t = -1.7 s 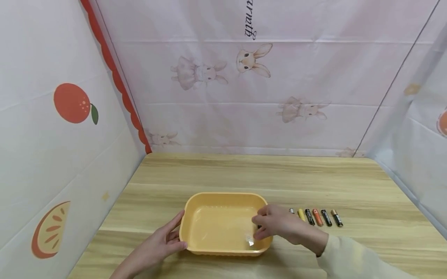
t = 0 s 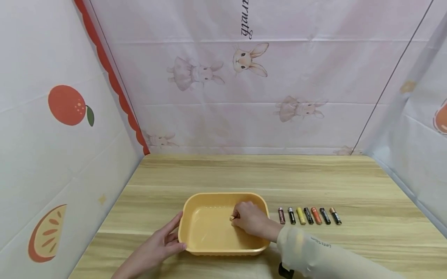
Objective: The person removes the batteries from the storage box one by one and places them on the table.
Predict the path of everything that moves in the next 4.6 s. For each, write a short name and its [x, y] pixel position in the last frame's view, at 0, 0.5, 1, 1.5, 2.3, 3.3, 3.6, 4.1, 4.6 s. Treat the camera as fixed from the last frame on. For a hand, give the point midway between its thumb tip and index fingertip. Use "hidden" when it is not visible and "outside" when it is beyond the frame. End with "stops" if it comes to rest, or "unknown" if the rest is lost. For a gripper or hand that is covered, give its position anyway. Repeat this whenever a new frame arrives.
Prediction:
black and gold battery: [233, 219] [228, 214] [252, 193] [291, 181] [337, 186] [348, 212] [346, 218] [345, 216] hidden
right hand: [230, 222] [223, 213] [247, 191] [286, 182] [331, 187] [341, 213] stops

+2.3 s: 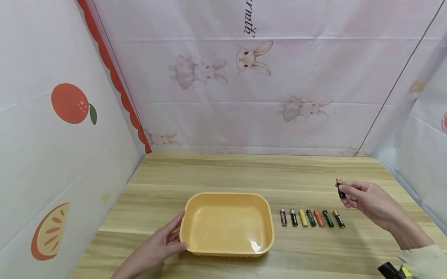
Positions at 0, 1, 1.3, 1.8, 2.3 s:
black and gold battery: [341, 188] [351, 215] [349, 221] [349, 219] hidden
right hand: [335, 190] [344, 216] stops

